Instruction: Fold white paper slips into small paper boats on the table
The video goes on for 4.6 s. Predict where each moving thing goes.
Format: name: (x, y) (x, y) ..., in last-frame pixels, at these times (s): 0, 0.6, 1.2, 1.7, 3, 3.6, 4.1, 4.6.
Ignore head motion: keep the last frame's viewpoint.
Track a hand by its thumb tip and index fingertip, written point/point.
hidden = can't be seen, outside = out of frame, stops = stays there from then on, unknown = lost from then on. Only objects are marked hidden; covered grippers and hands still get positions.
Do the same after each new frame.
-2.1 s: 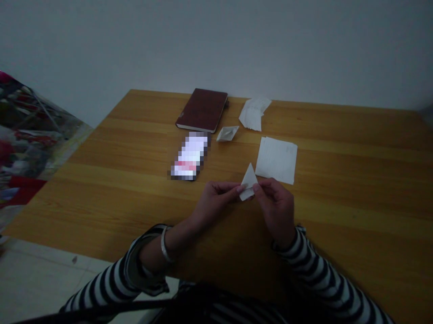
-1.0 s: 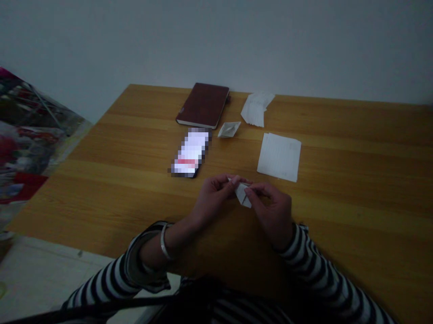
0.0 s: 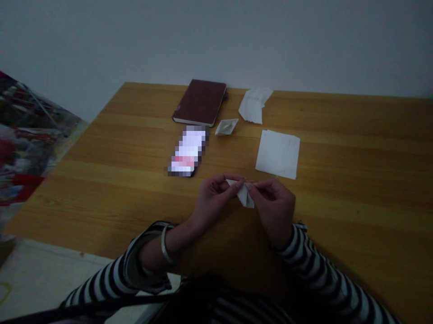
folded white paper slip: (244, 193) (244, 196) (242, 187) (243, 186) (235, 197) (248, 185) (245, 179) (247, 180)
left hand: (244, 183)/(243, 180) (243, 184)/(235, 163) (248, 184)/(255, 194) (252, 191)/(252, 203) (234, 175)/(231, 191) (247, 186)/(235, 160) (234, 181)/(244, 175) (240, 187)/(243, 185)
right hand: (247, 186)/(252, 188) (251, 184)/(249, 188) (249, 183)/(247, 187) (251, 181)/(248, 187) (241, 191)/(243, 199) (253, 180)/(255, 188) (258, 185)/(246, 178) (252, 186)/(250, 184)

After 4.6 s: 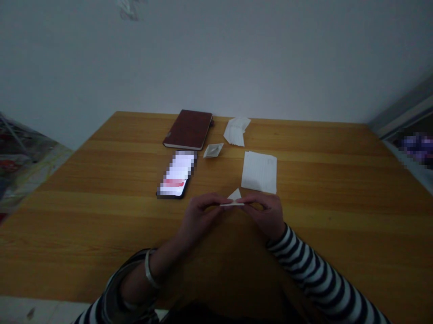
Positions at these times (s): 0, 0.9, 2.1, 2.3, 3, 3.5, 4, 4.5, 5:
folded white paper slip: (234, 199) (233, 193) (227, 192) (228, 191) (232, 197) (233, 196) (234, 196) (234, 198) (233, 201)
left hand: (228, 206)/(231, 204) (228, 196)/(224, 199) (224, 193)/(225, 198) (225, 194)/(226, 202) (228, 197)/(225, 202) (234, 201)/(231, 200) (235, 202)/(232, 212) (233, 203)/(230, 216) (221, 189)/(230, 218)
right hand: (239, 204)/(237, 202) (237, 195)/(238, 200) (232, 196)/(232, 198) (234, 195)/(233, 195) (230, 203)/(234, 202) (236, 196)/(241, 190) (236, 199)/(241, 193) stops

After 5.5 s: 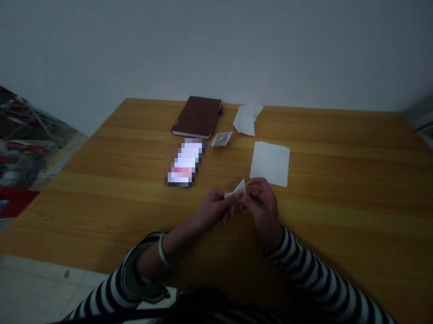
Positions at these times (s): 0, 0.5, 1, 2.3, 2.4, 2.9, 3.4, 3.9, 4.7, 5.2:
folded white paper slip: (239, 190) (241, 191) (241, 191) (241, 197) (244, 198) (241, 197) (241, 195) (239, 197) (242, 199) (238, 193)
left hand: (242, 193)/(234, 214) (242, 197)/(240, 214) (243, 200)/(246, 199) (238, 194)/(240, 203) (239, 195)/(244, 197) (239, 190)/(240, 203) (237, 192)/(237, 202) (239, 195)/(237, 201) (239, 197)/(242, 196) (233, 194)/(234, 202)
right hand: (241, 193)/(249, 187) (245, 192)/(252, 186) (248, 188)/(243, 182) (242, 192)/(246, 191) (244, 192)/(246, 191) (243, 192)/(245, 197) (246, 190)/(243, 183) (243, 192)/(241, 194) stops

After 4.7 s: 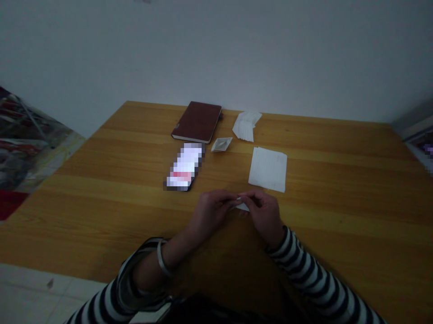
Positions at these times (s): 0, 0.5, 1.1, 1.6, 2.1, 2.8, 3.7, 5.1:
folded white paper slip: (241, 204) (237, 198) (240, 192) (237, 195) (243, 193) (244, 195) (242, 199) (239, 192)
left hand: (238, 202)/(240, 201) (232, 199)/(233, 207) (235, 193)/(236, 193) (241, 202)/(243, 187) (236, 197)/(240, 179) (246, 204)/(254, 203) (246, 207)/(252, 206) (237, 198)/(240, 187)
right hand: (241, 195)/(240, 198) (244, 195)/(242, 198) (247, 191)/(242, 186) (242, 194)/(240, 189) (241, 196)/(245, 191) (246, 193)/(241, 187) (244, 195)/(240, 183) (244, 205)/(239, 183)

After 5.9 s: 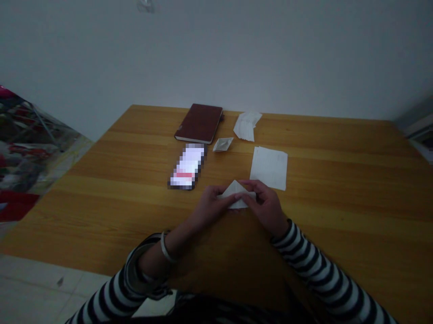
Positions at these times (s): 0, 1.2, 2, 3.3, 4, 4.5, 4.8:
folded white paper slip: (236, 195) (239, 188) (249, 181) (248, 189) (238, 192) (241, 189) (236, 190)
left hand: (242, 196)/(241, 199) (231, 191)/(235, 185) (236, 198)/(245, 185) (242, 197)/(245, 183) (239, 206)/(244, 181) (243, 201)/(247, 182) (233, 188)/(234, 170)
right hand: (242, 195)/(240, 184) (249, 193)/(245, 188) (246, 188)/(252, 189) (244, 194)/(244, 201) (237, 206)/(238, 202) (252, 190)/(245, 191) (240, 197)/(241, 188)

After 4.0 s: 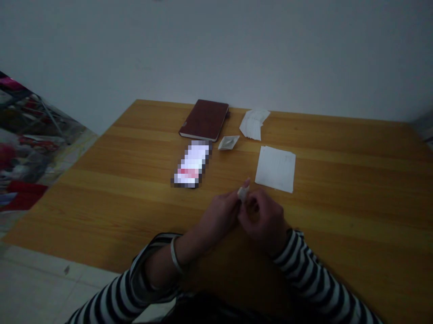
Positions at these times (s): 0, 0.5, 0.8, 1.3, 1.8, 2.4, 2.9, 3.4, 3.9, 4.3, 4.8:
folded white paper slip: (243, 193) (247, 190) (242, 191) (247, 197) (248, 204) (250, 200) (247, 196) (250, 191) (251, 199) (246, 198) (247, 189)
left hand: (243, 207)/(250, 182) (248, 202)/(253, 183) (239, 189)/(240, 170) (240, 190)/(241, 173) (241, 193)/(244, 169) (246, 196)/(250, 197) (245, 192)/(246, 195) (241, 194)/(249, 192) (246, 201)/(257, 191) (242, 199)/(246, 194) (245, 201)/(246, 192)
right hand: (242, 208)/(244, 204) (258, 192)/(251, 193) (245, 198)/(247, 189) (240, 203)/(250, 176) (242, 204)/(249, 192) (258, 202)/(250, 197) (252, 198)/(251, 183) (249, 194)/(248, 189) (256, 189)/(250, 183) (250, 200)/(246, 190) (255, 197)/(251, 187)

